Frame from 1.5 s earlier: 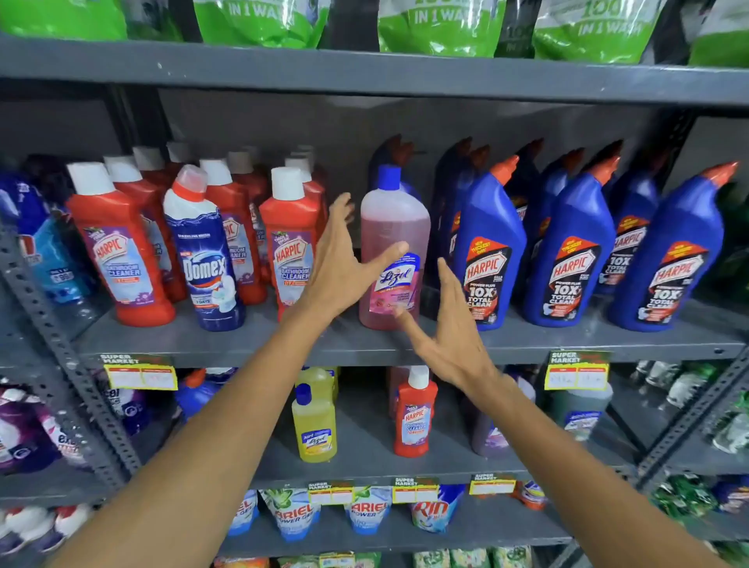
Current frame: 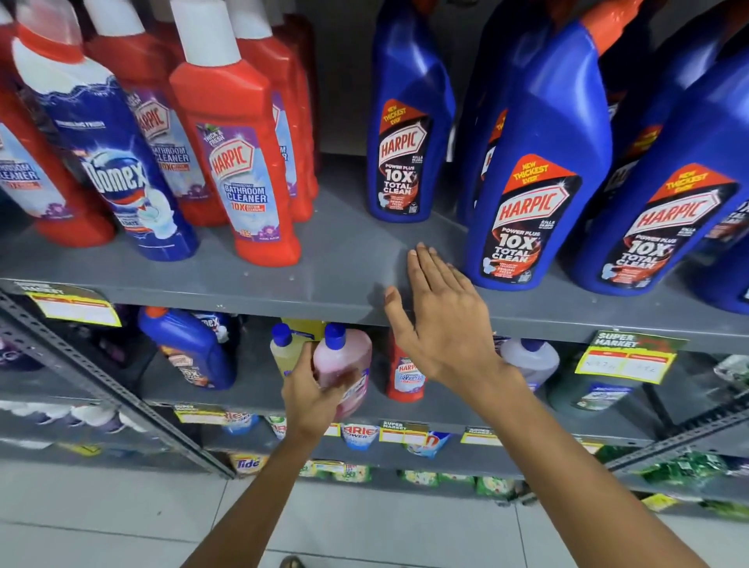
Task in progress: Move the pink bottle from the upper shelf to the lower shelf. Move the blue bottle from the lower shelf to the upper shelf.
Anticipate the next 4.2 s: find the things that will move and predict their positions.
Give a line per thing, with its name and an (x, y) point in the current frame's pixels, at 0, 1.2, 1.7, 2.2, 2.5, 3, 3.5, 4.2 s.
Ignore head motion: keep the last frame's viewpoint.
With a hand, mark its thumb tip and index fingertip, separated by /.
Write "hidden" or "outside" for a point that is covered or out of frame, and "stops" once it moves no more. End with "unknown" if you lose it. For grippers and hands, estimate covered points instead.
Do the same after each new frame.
pink Lizol bottle with blue cap: (343, 369) (354, 358) stops
blue Harpic bottle with orange cap: (187, 347) (187, 347) (187, 347) (187, 347) (187, 347) (173, 344) (171, 351) (208, 308)
left hand: (361, 375)/(334, 351) (356, 362)/(334, 329) (350, 362)/(334, 332) (348, 365)/(329, 336) (242, 401)/(234, 401) (184, 368)/(177, 349) (182, 379)/(177, 357) (237, 365)/(212, 299)
right hand: (394, 290)/(419, 254) (395, 289)/(420, 253) (396, 289)/(420, 253) (391, 291)/(406, 257) (272, 383)/(263, 358) (236, 385)/(260, 362) (238, 386)/(257, 359) (348, 322)/(352, 281)

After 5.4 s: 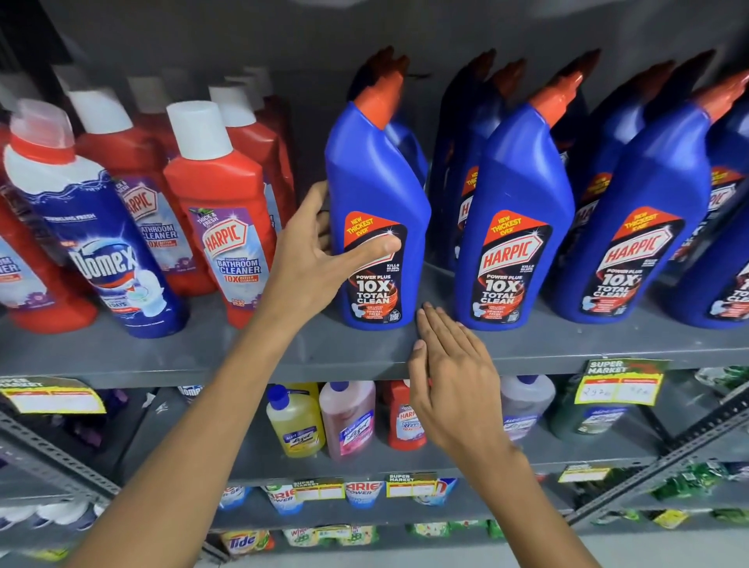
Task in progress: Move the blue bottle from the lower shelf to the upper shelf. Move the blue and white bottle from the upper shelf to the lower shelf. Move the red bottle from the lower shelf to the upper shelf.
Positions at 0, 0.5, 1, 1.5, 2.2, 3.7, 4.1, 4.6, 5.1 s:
blue and white Domex bottle: (96, 240) (96, 240) (96, 240) (13, 265) (142, 445) (171, 428) stops
red Harpic bottle with white cap: (405, 417) (405, 417) (405, 417) (405, 417) (405, 417) (405, 417) (413, 412) (417, 417) (242, 392)
left hand: (389, 245)/(357, 196) (381, 283)/(346, 215) (85, 264)/(50, 249) (47, 324)/(14, 259) (149, 466)/(145, 427) (342, 488)/(331, 482) (424, 417)/(395, 395) (426, 435)/(404, 404) (243, 438)/(236, 390)
right hand: (422, 344)/(425, 315) (421, 347)/(430, 307) (168, 369)/(190, 320) (171, 354)/(198, 319) (175, 353)/(201, 317) (390, 462)/(392, 426) (441, 448)/(452, 420) (435, 452)/(442, 426) (358, 451)/(348, 416)

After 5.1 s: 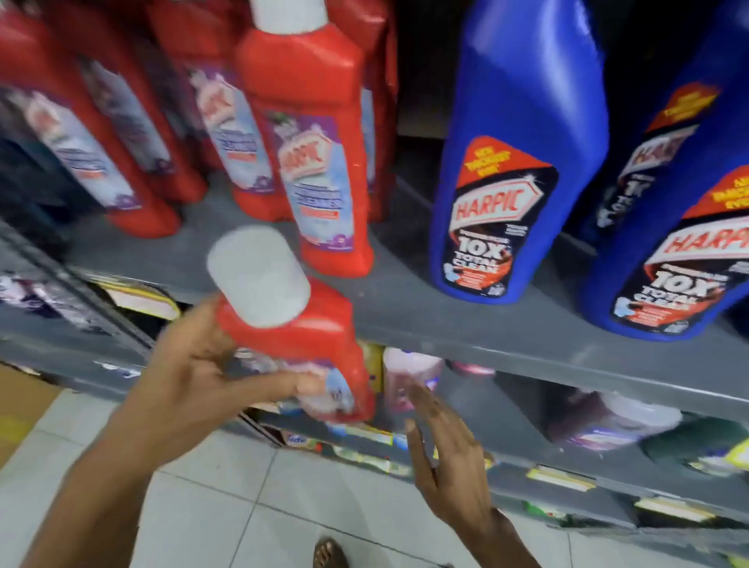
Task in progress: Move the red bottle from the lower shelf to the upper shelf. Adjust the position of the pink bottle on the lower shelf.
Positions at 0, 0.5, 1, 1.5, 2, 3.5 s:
pink Lizol bottle with blue cap: (410, 377) (410, 377) (410, 377) (410, 377) (410, 377) (472, 393)
red Harpic bottle with white cap: (302, 345) (124, 171) (152, 153) (174, 141) (166, 138) (166, 138)
left hand: (296, 399)/(296, 342) (132, 202)/(113, 134) (154, 166)/(145, 97) (173, 151)/(168, 96) (155, 209)/(106, 177) (468, 398)/(453, 372)
right hand: (415, 423)/(410, 384) (263, 314)/(276, 271) (273, 307)/(279, 269) (271, 307)/(280, 270) (283, 334)/(276, 296) (488, 444)/(508, 415)

